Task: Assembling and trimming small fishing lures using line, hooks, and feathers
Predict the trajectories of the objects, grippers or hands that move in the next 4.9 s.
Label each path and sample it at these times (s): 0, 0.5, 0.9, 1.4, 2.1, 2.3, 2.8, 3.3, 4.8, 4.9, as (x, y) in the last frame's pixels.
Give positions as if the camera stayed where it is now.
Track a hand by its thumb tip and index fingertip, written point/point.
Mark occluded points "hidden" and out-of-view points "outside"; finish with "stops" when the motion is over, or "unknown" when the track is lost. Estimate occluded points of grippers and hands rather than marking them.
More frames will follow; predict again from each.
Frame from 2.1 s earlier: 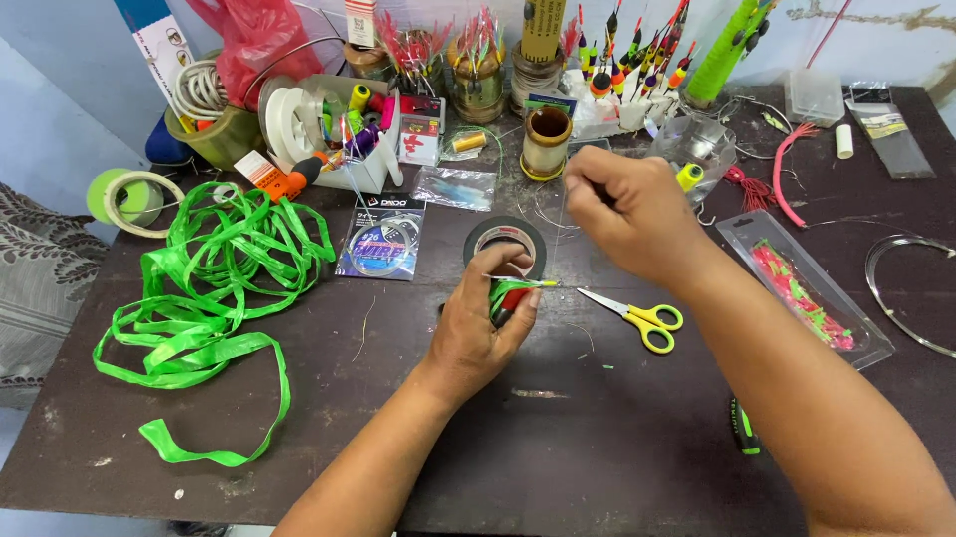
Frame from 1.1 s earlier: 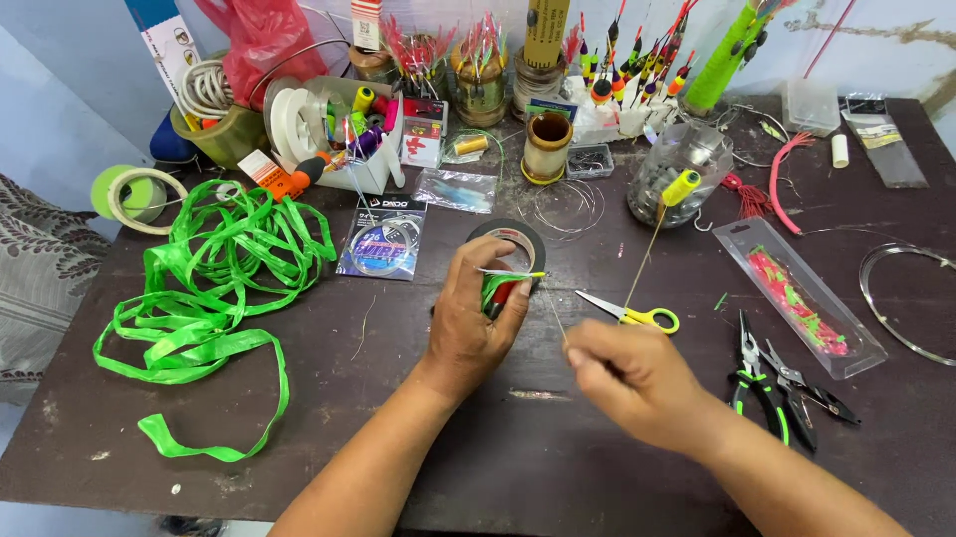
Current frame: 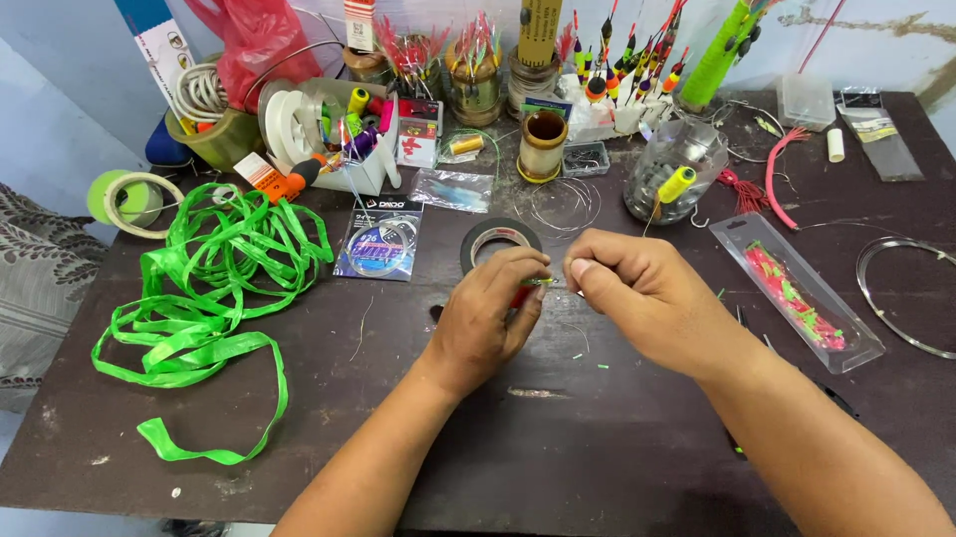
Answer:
green fishing lure: (535, 282) (528, 283) (520, 280) (517, 274) (522, 276) (525, 277) (522, 277) (523, 276) (496, 267) (496, 268)
yellow thread: (648, 224) (575, 241) (539, 249) (626, 261) (632, 240) (591, 245) (539, 252) (627, 268) (640, 250) (644, 251)
left hand: (546, 288)/(553, 273) (540, 287)/(541, 276) (528, 285)/(531, 273) (519, 275)/(530, 265) (522, 279)/(534, 270) (520, 279)/(532, 271) (518, 276)/(530, 267) (518, 276)/(532, 267) (499, 265)/(516, 257) (501, 267)/(516, 258)
right hand: (576, 266)/(567, 300) (579, 212)/(563, 230) (547, 207)/(534, 218) (548, 327)/(557, 348) (557, 290)/(569, 314) (551, 204)/(542, 230) (551, 227)/(538, 240) (553, 354)/(561, 373) (571, 316)/(559, 306) (580, 316)/(569, 292)

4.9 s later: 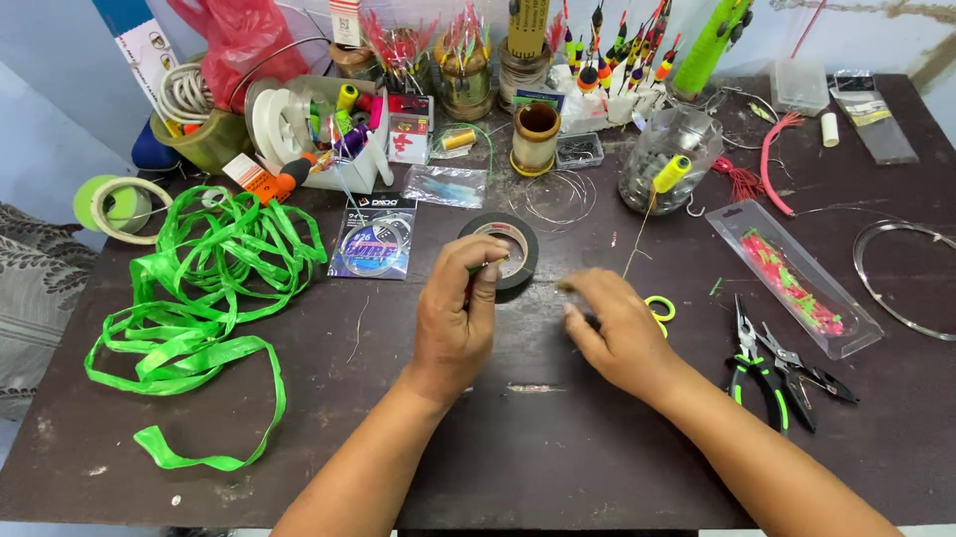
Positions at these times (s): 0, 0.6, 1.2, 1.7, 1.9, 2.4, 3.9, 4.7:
green fishing lure: (487, 264) (506, 275) (529, 292) (532, 297) (538, 299) hidden (543, 302) (518, 283)
yellow thread: (636, 242) (598, 236) (627, 239) (624, 252) (605, 250) (587, 242) (594, 234) (571, 245)
left hand: (491, 263)/(507, 253) (502, 279)/(514, 267) (524, 298)/(538, 286) (530, 301)/(541, 288) (535, 304)/(543, 290) (539, 303)/(554, 293) (539, 305)/(554, 286) (505, 281)/(523, 274)
right hand: (575, 309)/(562, 286) (674, 313)/(698, 265) (617, 270)/(592, 273) (586, 324)/(560, 320) (557, 334)/(548, 328) (569, 318)/(557, 343) (547, 280)/(558, 299) (555, 307)/(558, 339)

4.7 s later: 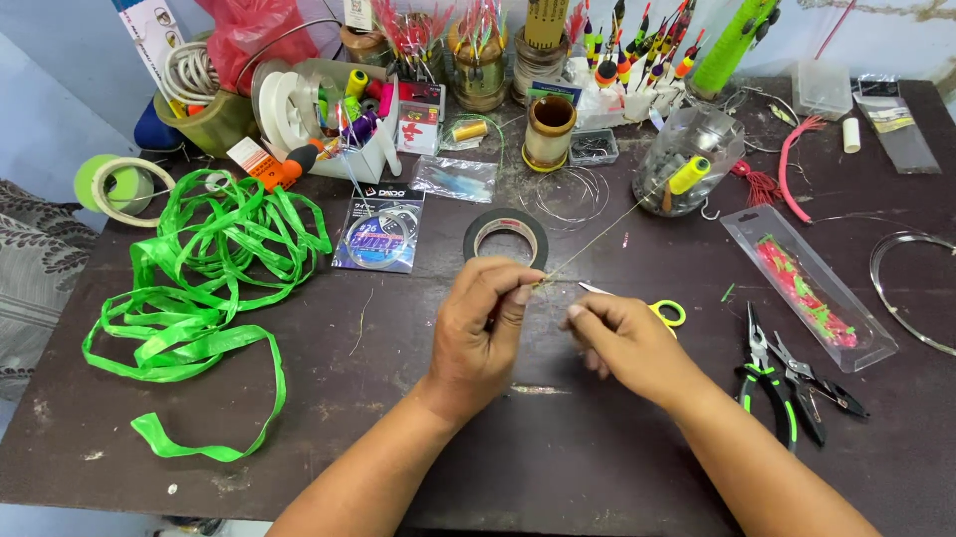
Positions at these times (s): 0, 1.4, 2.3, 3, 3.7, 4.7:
green fishing lure: (535, 285) (463, 240) (522, 287) (520, 279) (550, 319) (555, 315)
metal spring clamp with red tips: hidden (453, 352) (470, 364) (491, 301) (528, 337) (529, 334)
yellow thread: (589, 246) (630, 254) (598, 255) (607, 239) (621, 262) (664, 251)
left hand: (521, 283)/(540, 275) (454, 238)/(471, 229) (536, 289)/(554, 278) (522, 278)/(538, 266) (567, 322)/(565, 304) (564, 323)/(561, 304)
right hand: (568, 309)/(569, 341) (540, 332)/(534, 318) (620, 255)/(614, 246) (649, 275)/(653, 210) (632, 279)/(595, 263) (644, 303)/(623, 311)

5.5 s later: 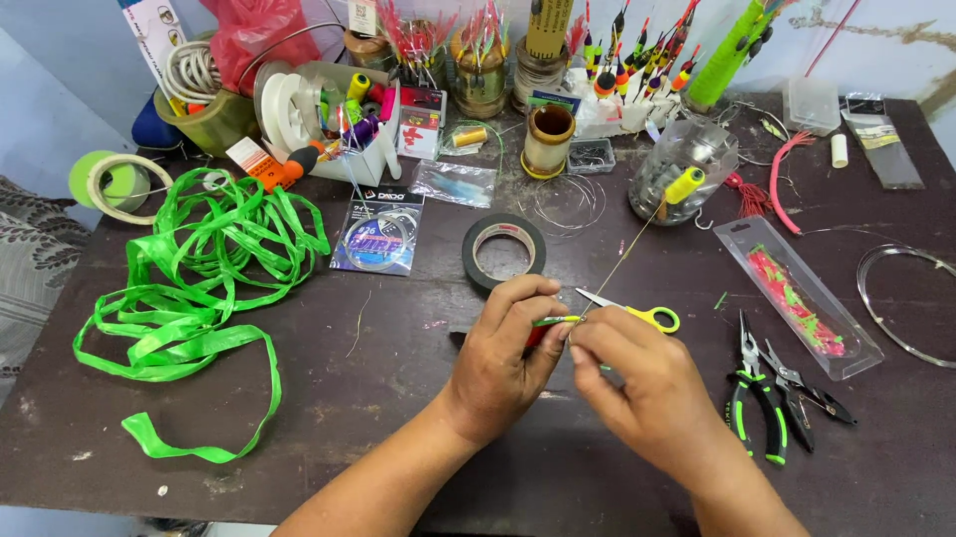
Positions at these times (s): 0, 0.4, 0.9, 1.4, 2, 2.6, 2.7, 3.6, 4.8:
green fishing lure: (556, 319) (554, 318) (555, 321) (547, 309) (537, 293) (512, 276) (510, 276) hidden (543, 307)
metal spring clamp with red tips: (532, 339) (533, 338) (534, 339) hidden hidden (477, 383) (475, 383) hidden hidden
yellow thread: (621, 258) (625, 247) (623, 244) (627, 246) (600, 249) (640, 250) (638, 258) (612, 251) (634, 243)
left hand: (561, 328)/(563, 306) (566, 323)/(562, 308) (568, 323)/(565, 311) (561, 319)/(586, 300) (528, 294)/(550, 282) (503, 276)/(522, 264) (501, 273)/(520, 262) (537, 296)/(556, 283) (549, 309)/(556, 297)
right hand: (576, 353)/(570, 353) (592, 306)/(585, 339) (592, 288)/(593, 313) (592, 290)/(585, 311) (634, 303)/(635, 284) (567, 324)/(548, 305) (561, 333)/(546, 315) (682, 279)/(672, 227) (566, 304)/(566, 305)

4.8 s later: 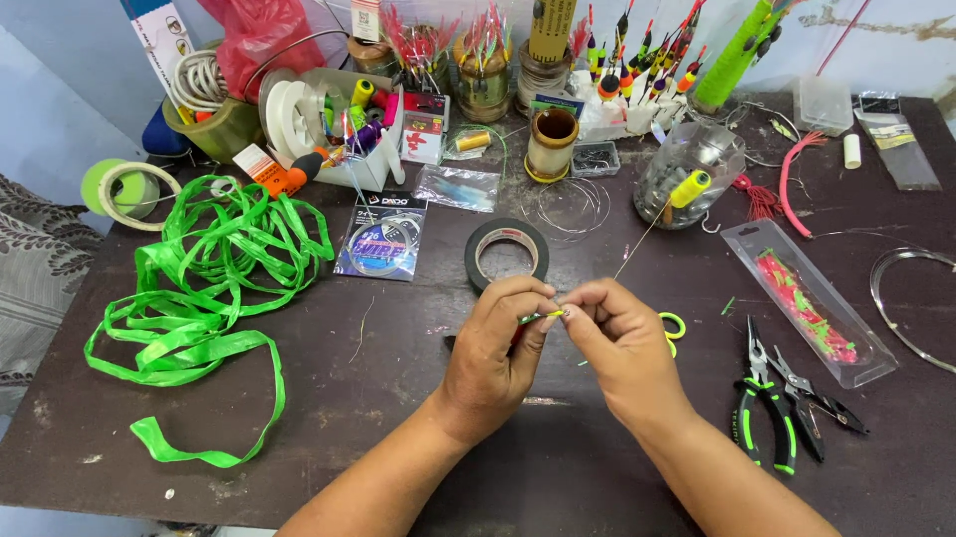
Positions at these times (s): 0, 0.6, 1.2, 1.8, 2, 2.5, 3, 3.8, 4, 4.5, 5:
green fishing lure: (541, 315) (544, 313) (548, 317) (551, 320) (551, 317) (549, 304) (554, 306) (563, 320) (563, 328) (532, 270) (514, 243)
metal spring clamp with red tips: hidden hidden hidden (532, 339) (533, 336) (526, 328) (528, 329) (541, 337) (544, 343) (521, 286) (488, 271)
yellow thread: (633, 251) (635, 257) (638, 246) (644, 246) (642, 249) (649, 235) stops
left hand: (545, 318)/(552, 306) (546, 312)/(551, 303) (554, 318)/(561, 309) (568, 324)/(558, 299) (566, 323)/(557, 304) (553, 316)/(544, 298) (554, 317)/(546, 294) (576, 332)/(554, 290) (576, 339)/(554, 286) (544, 308)/(508, 258) (531, 278)/(496, 244)
right hand: (565, 311)/(564, 313) (559, 331)/(556, 325) (560, 305)/(558, 299) (576, 313)/(571, 306) (582, 312)/(577, 306) (623, 304)/(623, 261) (605, 315)/(607, 281) (594, 321)/(590, 311) (594, 323)/(589, 318) (601, 310)/(611, 265) (617, 322)/(614, 296)

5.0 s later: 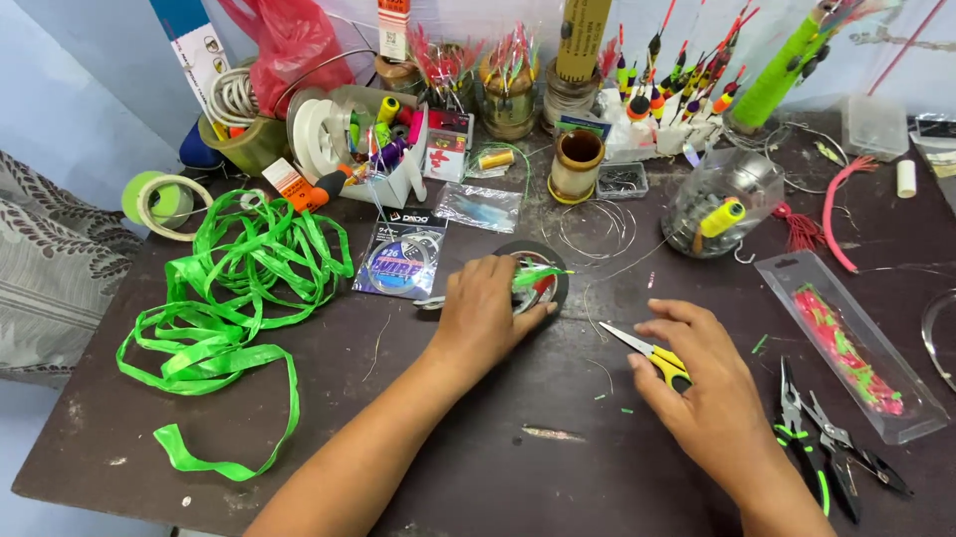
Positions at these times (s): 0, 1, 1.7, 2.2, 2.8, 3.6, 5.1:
metal spring clamp with red tips: (508, 297) (480, 315) stops
clear plastic bag of blue feathers: (478, 207) (480, 198) (599, 160) (576, 178) (620, 201) (637, 209) (448, 143)
left hand: (552, 307)/(519, 269) (472, 188)/(474, 189) (591, 207)/(584, 197) (580, 175)/(574, 196) (662, 241)/(660, 238) (640, 243)/(646, 241) (430, 163)/(426, 166)
right hand: (638, 361)/(637, 333) (645, 353)/(643, 330) (668, 248)/(656, 218) (618, 266)/(601, 247) (668, 232)/(663, 214) (694, 218)/(689, 206) (773, 206)/(781, 205)

